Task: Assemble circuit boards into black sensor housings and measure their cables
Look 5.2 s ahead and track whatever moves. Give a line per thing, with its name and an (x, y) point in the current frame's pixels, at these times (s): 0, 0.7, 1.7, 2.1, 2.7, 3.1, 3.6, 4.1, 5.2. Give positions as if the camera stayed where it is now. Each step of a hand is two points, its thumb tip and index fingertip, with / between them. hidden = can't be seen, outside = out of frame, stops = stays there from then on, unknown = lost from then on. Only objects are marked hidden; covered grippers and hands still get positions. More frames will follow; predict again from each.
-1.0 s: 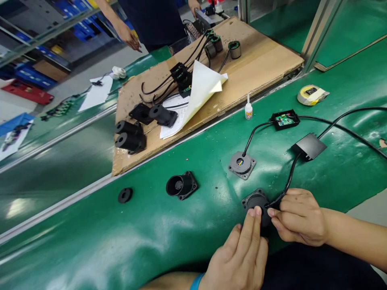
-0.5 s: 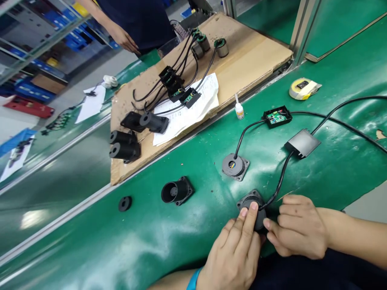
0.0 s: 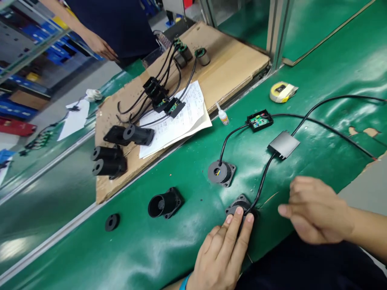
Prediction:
yellow tape measure: (282, 92) (286, 78) (219, 231) (226, 222) (229, 187) (235, 177) (260, 148) (318, 111) (296, 123)
black flanged sensor housing with cable: (240, 213) (246, 221) (240, 219) (240, 219) (240, 219) (240, 219) (240, 219) (231, 227) (218, 242)
closed black circuit box with cable: (284, 144) (284, 144) (284, 144) (284, 144) (284, 144) (284, 144) (284, 144) (284, 144) (276, 166)
left hand: (238, 242)/(249, 220) (259, 243)/(252, 219) outside/(197, 225) (211, 258)/(203, 218) unknown
right hand: (292, 198)/(292, 206) (285, 72)/(275, 60) (239, 263)/(196, 202) (235, 235)/(198, 201) (239, 179)/(219, 158) (245, 168)/(229, 147) (250, 144)/(249, 135) (303, 121)/(296, 117) (266, 212)/(247, 196)

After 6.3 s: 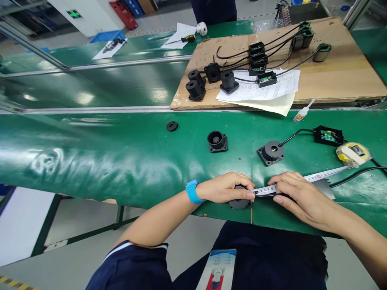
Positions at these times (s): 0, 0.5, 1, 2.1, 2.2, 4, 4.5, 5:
yellow tape measure: (353, 154) (352, 154) (350, 153) (332, 146) (332, 146) (338, 151) (322, 156) (329, 169)
black flanged sensor housing with cable: (239, 198) (235, 198) (236, 198) (237, 191) (237, 191) (232, 189) (226, 194) (225, 193)
closed black circuit box with cable: (322, 190) (319, 194) (321, 199) (313, 174) (313, 174) (314, 178) (317, 183) (320, 188)
left hand: (256, 198)/(254, 202) (251, 199)/(249, 206) (251, 200)/(248, 206) (250, 195)/(245, 201) (250, 195)/(245, 201) (247, 193)/(245, 197) (241, 181)/(242, 196) (242, 197)/(240, 201)
right hand: (275, 200)/(273, 199) (308, 205)/(317, 194) (310, 211)/(314, 190) (326, 186)/(299, 175) (326, 186)/(298, 174) (319, 188)/(300, 175) unknown

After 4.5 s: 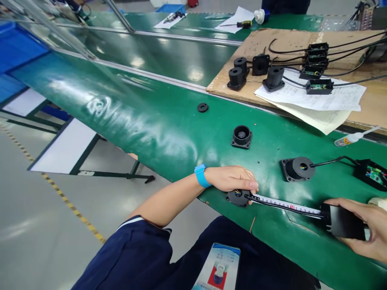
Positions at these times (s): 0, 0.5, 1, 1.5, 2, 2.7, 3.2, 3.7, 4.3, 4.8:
yellow tape measure: (380, 205) outside outside outside outside outside outside outside outside outside
black flanged sensor housing with cable: (238, 195) (232, 196) (244, 194) (244, 194) (244, 192) (252, 193) stops
closed black circuit box with cable: (344, 226) (346, 233) (345, 229) (350, 224) (327, 225) (338, 230) (347, 230) (343, 228) (338, 226) (336, 224)
left hand: (260, 190)/(252, 204) (254, 205)/(249, 208) stops

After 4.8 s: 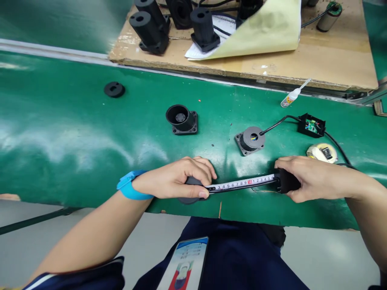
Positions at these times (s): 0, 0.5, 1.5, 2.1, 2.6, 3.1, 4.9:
yellow tape measure: (322, 154) (325, 153) (332, 155) (332, 155) (334, 155) (330, 153) (310, 158)
black flanged sensor housing with cable: (191, 190) (191, 188) (88, 154) stops
closed black circuit box with cable: (287, 180) (298, 177) hidden (154, 204) (167, 217) (185, 221) (202, 192)
left hand: (211, 198)/(207, 200) (213, 197)/(209, 200) (234, 221)/(248, 184) (199, 205)/(198, 168) (221, 195)/(226, 184) (224, 219)/(228, 199) (214, 194)/(200, 200)
right hand: (292, 193)/(290, 183) (295, 186)/(281, 163) (240, 199)/(236, 192) (259, 170)/(254, 158) (272, 180)/(269, 181) (264, 182)/(265, 186) (306, 159)/(315, 147)

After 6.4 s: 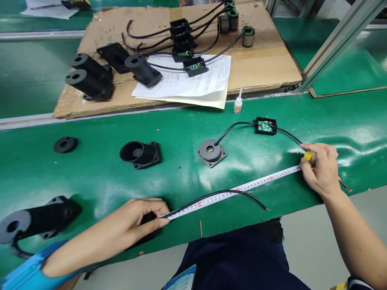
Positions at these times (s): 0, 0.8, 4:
right hand: (303, 158)/(300, 147) (296, 160)/(299, 154) (251, 208)/(256, 189)

